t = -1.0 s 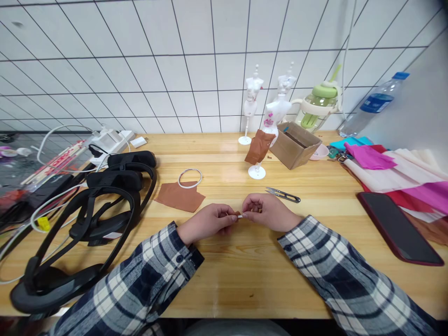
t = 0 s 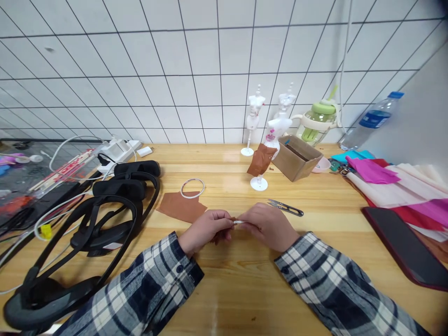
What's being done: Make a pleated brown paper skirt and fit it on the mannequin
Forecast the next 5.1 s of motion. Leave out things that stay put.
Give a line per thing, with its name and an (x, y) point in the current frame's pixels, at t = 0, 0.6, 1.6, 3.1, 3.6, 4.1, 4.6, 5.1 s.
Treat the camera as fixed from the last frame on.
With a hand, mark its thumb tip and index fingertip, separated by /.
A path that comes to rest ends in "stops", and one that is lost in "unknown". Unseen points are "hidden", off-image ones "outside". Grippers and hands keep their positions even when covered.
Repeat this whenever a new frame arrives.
pleated brown paper: (227, 227) (222, 230) (237, 226) (234, 222) (234, 223) (244, 218) (241, 220) (238, 222)
thin white tape roll: (193, 189) (193, 189) (193, 189) (193, 189) (193, 189) (229, 205) (228, 209) (230, 212)
white tape backing strip: (239, 222) hidden (262, 198) stops
left hand: (236, 224)/(232, 231) (236, 218)/(233, 225) (242, 229)/(239, 236) (210, 203)/(209, 194) (191, 196)/(190, 197) (230, 222)/(230, 221) (238, 227)/(241, 223) (235, 224)/(236, 224)
right hand: (242, 225)/(239, 222) (266, 204)/(254, 199) (242, 225)/(243, 228) (251, 210)/(251, 206) (256, 208)/(252, 199) (241, 224)/(240, 211) (241, 222)/(244, 223) (246, 215)/(244, 216)

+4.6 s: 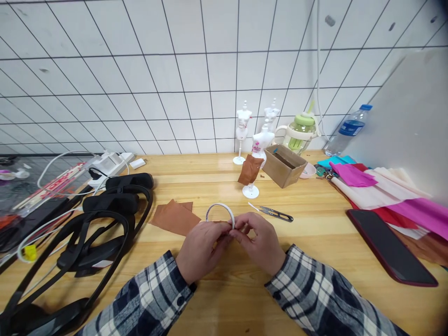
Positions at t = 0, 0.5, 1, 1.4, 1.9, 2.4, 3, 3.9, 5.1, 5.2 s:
pleated brown paper: (232, 229) (229, 231) (226, 233) (226, 233) (226, 233) (227, 236) (229, 233) (224, 236) stops
thin white tape roll: (220, 218) (222, 222) (196, 199) (192, 204) (187, 205) stops
short piece of white tape: hidden hidden (236, 231) (248, 208) (227, 223) (231, 228) hidden hidden hidden hidden
left hand: (230, 236)/(233, 232) (227, 233)/(228, 233) (192, 205)/(193, 208) (203, 207)/(201, 199) (228, 228)/(221, 227) (229, 228)/(225, 236) (229, 231)/(238, 220) (223, 223)/(226, 221) (224, 224)/(221, 226) (224, 224)/(221, 226)
right hand: (233, 230)/(235, 231) (237, 223)/(236, 225) (243, 229)/(242, 235) (244, 217)/(244, 223) (237, 223)/(238, 226) (238, 223)/(237, 224) (239, 222)/(234, 219) (229, 218)/(226, 220) (227, 224)/(223, 222) (228, 223)/(224, 223)

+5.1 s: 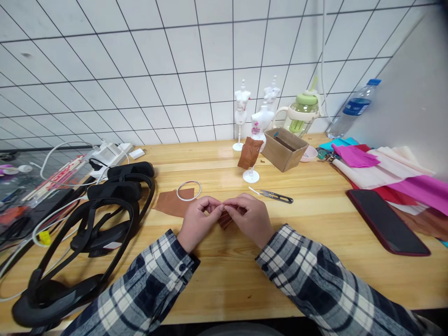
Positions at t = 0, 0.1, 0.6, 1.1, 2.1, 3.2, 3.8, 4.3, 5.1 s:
left hand: (224, 206)/(222, 209) (224, 206)/(222, 209) (225, 206)/(223, 207) (220, 205)/(219, 207) (225, 209)/(222, 210) (221, 202)/(221, 204) (225, 209)/(226, 211) (228, 213)/(228, 214) (231, 216)/(230, 202)
right hand: (227, 206)/(223, 205) (228, 206)/(224, 206) (229, 205)/(224, 205) (225, 210)/(218, 207) (232, 200)/(234, 203) (302, 141)/(300, 133) (230, 205)/(227, 204) (228, 211)/(229, 211) (246, 211)/(240, 177)

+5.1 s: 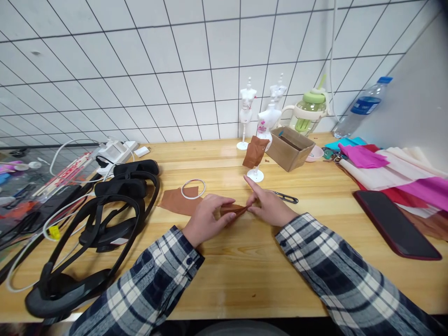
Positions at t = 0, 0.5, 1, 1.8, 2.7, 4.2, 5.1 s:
pleated brown paper: (233, 211) (234, 217) (233, 208) (232, 210) (228, 210) (226, 225) (222, 227)
left hand: (236, 215)/(235, 201) (234, 218)/(236, 218) (232, 210)/(232, 213) (235, 210)/(235, 211) (233, 208)/(232, 210) (233, 208)/(234, 221) (223, 198)/(227, 209)
right hand: (250, 210)/(245, 176) (241, 217)/(235, 182) (240, 208)/(237, 209) (239, 207)/(236, 208) (248, 200)/(238, 201) (250, 214)/(233, 198) (239, 217)/(236, 217)

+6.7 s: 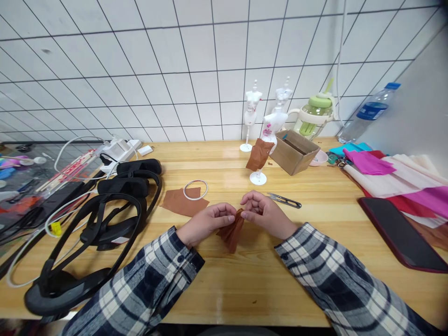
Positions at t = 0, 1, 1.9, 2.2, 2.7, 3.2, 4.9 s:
pleated brown paper: (233, 230) (228, 222) (229, 227) (228, 222) stops
left hand: (237, 218)/(237, 217) (234, 215)/(231, 203) (235, 216)/(232, 212) (236, 212)/(231, 214) stops
right hand: (240, 214)/(243, 206) (237, 218)/(239, 208) (234, 216)/(237, 217) (241, 212)/(242, 209) stops

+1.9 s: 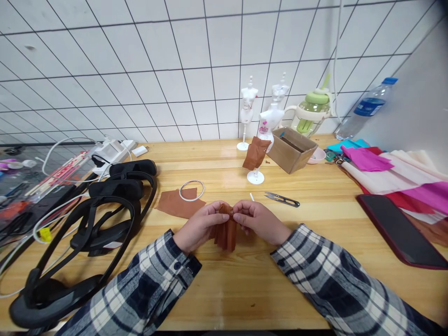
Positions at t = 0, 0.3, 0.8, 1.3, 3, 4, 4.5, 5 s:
left hand: (231, 217)/(229, 214) (233, 213)/(228, 215) (233, 209)/(229, 213) (232, 208)/(230, 212) (234, 211)/(230, 213) stops
right hand: (231, 217)/(234, 218) (238, 213)/(239, 210) (234, 214)/(235, 213) (237, 213)/(236, 211) (238, 209)/(235, 211) (236, 212)/(237, 211) (235, 211)/(235, 209) (234, 218)/(237, 208)

